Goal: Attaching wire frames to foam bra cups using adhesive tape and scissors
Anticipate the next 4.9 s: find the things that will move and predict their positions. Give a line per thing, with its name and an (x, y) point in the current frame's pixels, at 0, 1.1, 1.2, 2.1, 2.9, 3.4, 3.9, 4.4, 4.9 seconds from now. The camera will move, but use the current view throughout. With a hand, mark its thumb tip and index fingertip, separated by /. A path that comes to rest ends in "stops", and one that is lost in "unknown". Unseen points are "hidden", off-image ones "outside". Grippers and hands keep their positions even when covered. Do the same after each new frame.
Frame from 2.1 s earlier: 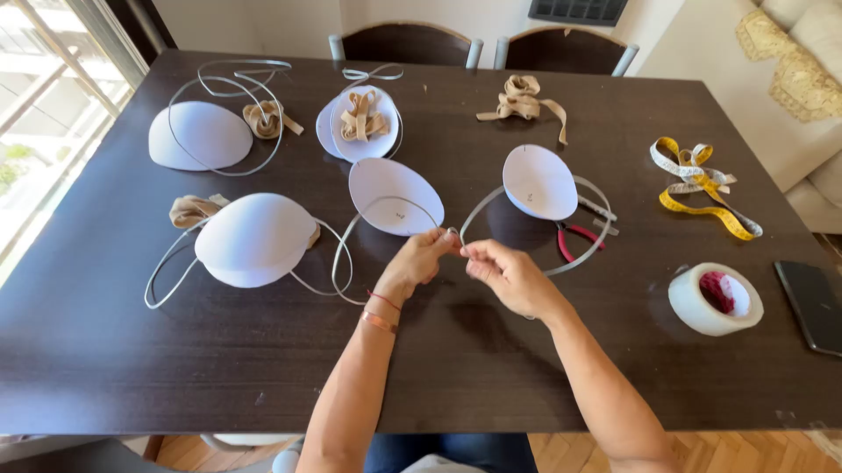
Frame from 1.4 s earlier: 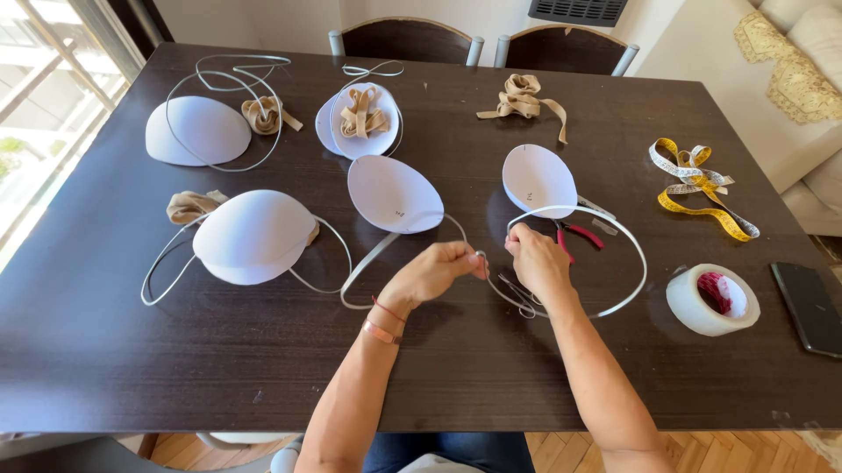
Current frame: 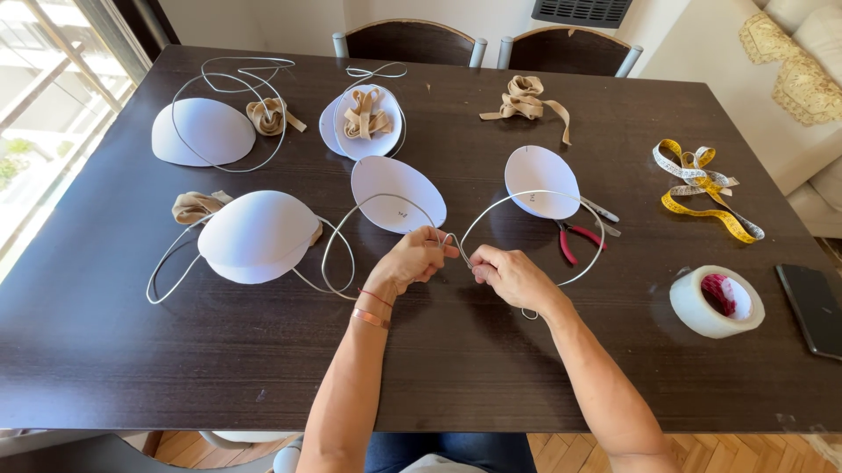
white double-loop wire frame: (454, 242) (454, 246) (449, 244) (435, 235) stops
roll of clear adhesive tape: (717, 301) (717, 301) (717, 301) (717, 301) (574, 248) (486, 266) (489, 277) (474, 303) (474, 298)
left hand: (440, 262)/(449, 243) (460, 252)/(453, 254) (453, 250)/(447, 252) (444, 248)/(422, 244) (437, 253)/(420, 237) (489, 321)/(469, 221) (499, 324)/(477, 234) (494, 302)/(476, 267) (484, 310)/(486, 272)
right hand: (477, 271)/(477, 273) (474, 272)/(472, 274) (479, 275)/(479, 278) (520, 263)/(517, 253) (571, 256)/(596, 226) (504, 294)/(527, 224) (493, 253)/(493, 251) (502, 247)/(502, 249) (500, 246)/(501, 248)

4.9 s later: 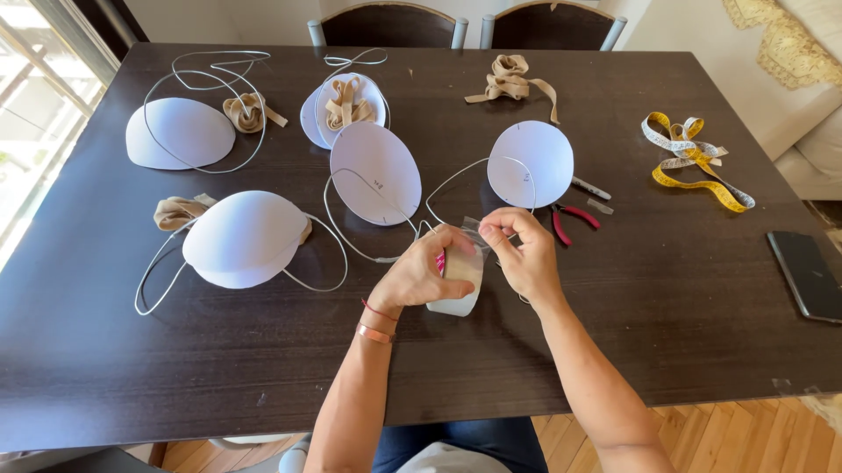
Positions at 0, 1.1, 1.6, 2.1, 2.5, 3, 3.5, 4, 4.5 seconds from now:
roll of clear adhesive tape: (455, 281) (446, 276) (449, 278) (449, 275) (446, 292) (447, 293) (448, 296) stops
small metal scissors: (524, 297) (524, 297) (524, 280) (526, 280) (530, 263) (489, 221) (497, 257) (491, 262) (484, 262)
left hand: (470, 293)/(470, 255) (463, 277)/(447, 209) (464, 278)/(454, 208) (472, 264)/(455, 208) (471, 252)/(461, 217) (475, 257)/(464, 225) (471, 247)/(457, 222) (471, 242)/(452, 222) (470, 243)/(447, 221)
right hand: (483, 227)/(484, 229) (535, 280)/(531, 269) (540, 288)/(538, 273) (545, 294)/(540, 281) (520, 277)/(536, 255) (481, 233)/(495, 221) (507, 291)/(523, 266) (505, 298)/(521, 277) (499, 296)/(515, 274)

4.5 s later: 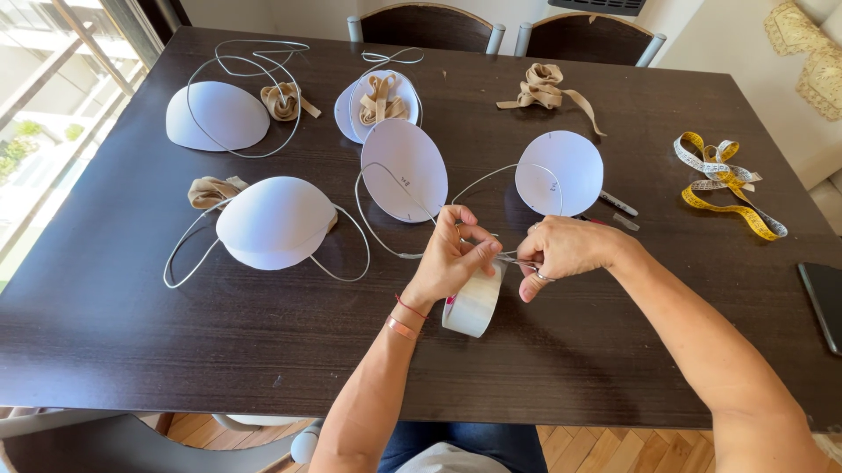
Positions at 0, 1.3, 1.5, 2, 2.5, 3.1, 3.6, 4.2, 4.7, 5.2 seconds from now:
small metal scissors: (522, 263) (521, 225) (538, 224) (545, 219) (634, 185) (639, 200) (519, 248) (527, 242) (527, 232) (520, 231)
left hand: (494, 247)/(473, 223) (490, 237)/(465, 220) (509, 258)/(475, 218) (502, 265)/(482, 213) (500, 262)/(480, 215) (487, 283)/(490, 225) (485, 281)/(486, 222) (496, 300)/(485, 241) (488, 297)/(487, 230) (494, 297)/(494, 225)
right hand: (519, 302)/(536, 282) (497, 248)/(503, 238) (510, 241)/(517, 235) (513, 235)/(521, 220) (593, 193)/(609, 192) (613, 196)/(633, 202) (491, 257)/(495, 248) (505, 235)/(508, 240) (498, 222)/(507, 227) (493, 225)/(502, 218)

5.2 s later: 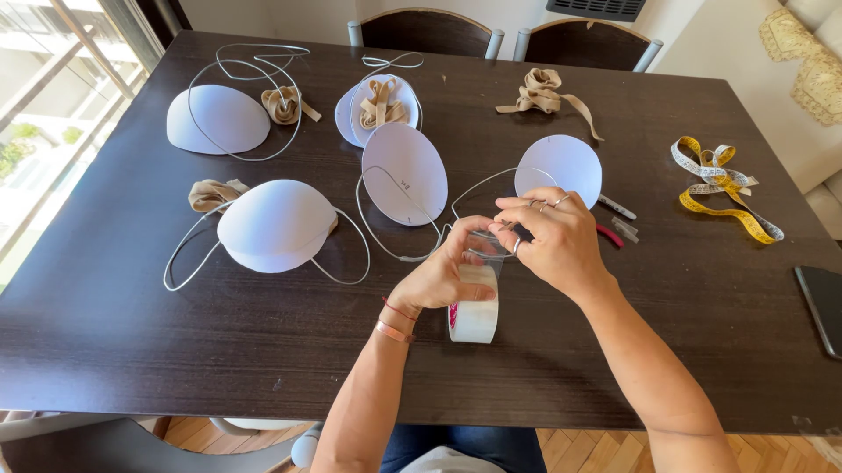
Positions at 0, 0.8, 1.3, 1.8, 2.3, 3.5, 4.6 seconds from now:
small metal scissors: (521, 233) (528, 244) (535, 241) (525, 238) (515, 241) (539, 204) (622, 220)
left hand: (496, 298)/(495, 226) (494, 299)/(498, 227) (494, 299)/(499, 226) (493, 300)/(500, 225) (493, 300)/(501, 226) (496, 303)/(503, 213) (495, 302)/(493, 203)
right hand: (494, 226)/(503, 220) (533, 298)/(558, 265) (531, 278)/(559, 260) (525, 284)/(541, 256) (516, 285)/(540, 261) (510, 221)/(515, 214) (595, 236)/(626, 242)

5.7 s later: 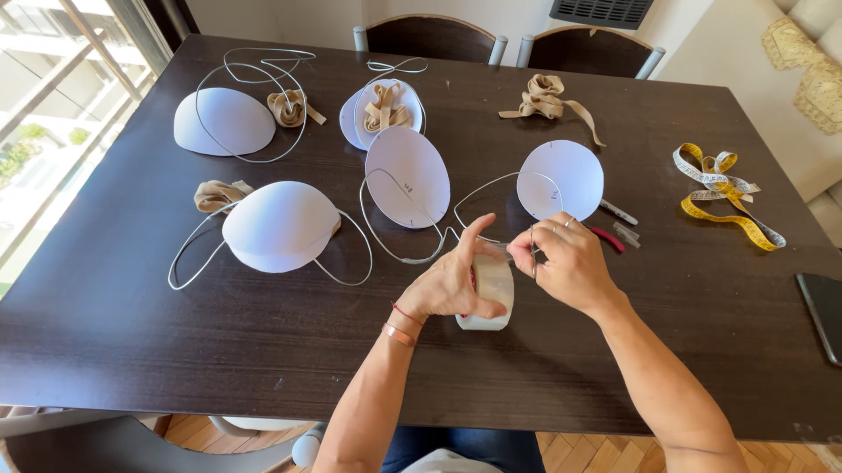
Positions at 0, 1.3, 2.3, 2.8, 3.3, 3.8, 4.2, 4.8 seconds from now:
roll of clear adhesive tape: (484, 293) (479, 318) stops
small metal scissors: (534, 250) (558, 248) (535, 248) (525, 249) (564, 232) (588, 191) (639, 224) (645, 219)
right hand: (516, 245)/(523, 252) (542, 295)/(563, 258) (541, 294)/(557, 269) (525, 297)/(542, 270) (552, 281)/(551, 245) (566, 196)/(575, 187) (612, 238)/(628, 245) (616, 230)/(657, 233)

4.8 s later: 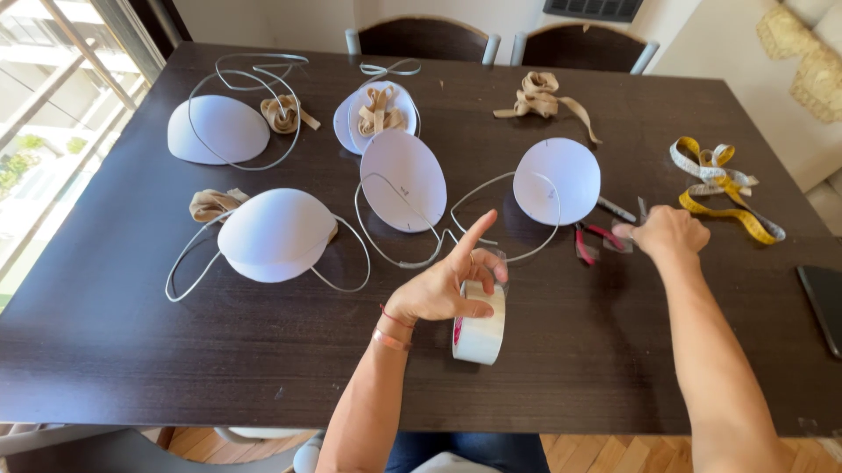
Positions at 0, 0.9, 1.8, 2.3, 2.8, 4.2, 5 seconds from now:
small metal scissors: (641, 215) (537, 233) (532, 241) (537, 247) (539, 250) (564, 268) (543, 238)
left hand: (489, 314)/(493, 215) (488, 322)/(491, 213) (489, 320)/(490, 212) (495, 264)/(495, 259) (491, 263)/(490, 263) (498, 304)/(494, 255) (485, 329)/(502, 234)
right hand: (612, 227)/(653, 229) (512, 270)/(502, 242) (510, 274)/(519, 249) (509, 274)/(525, 251) (509, 279)/(525, 251) (534, 244)/(569, 261) (497, 227)/(545, 226)

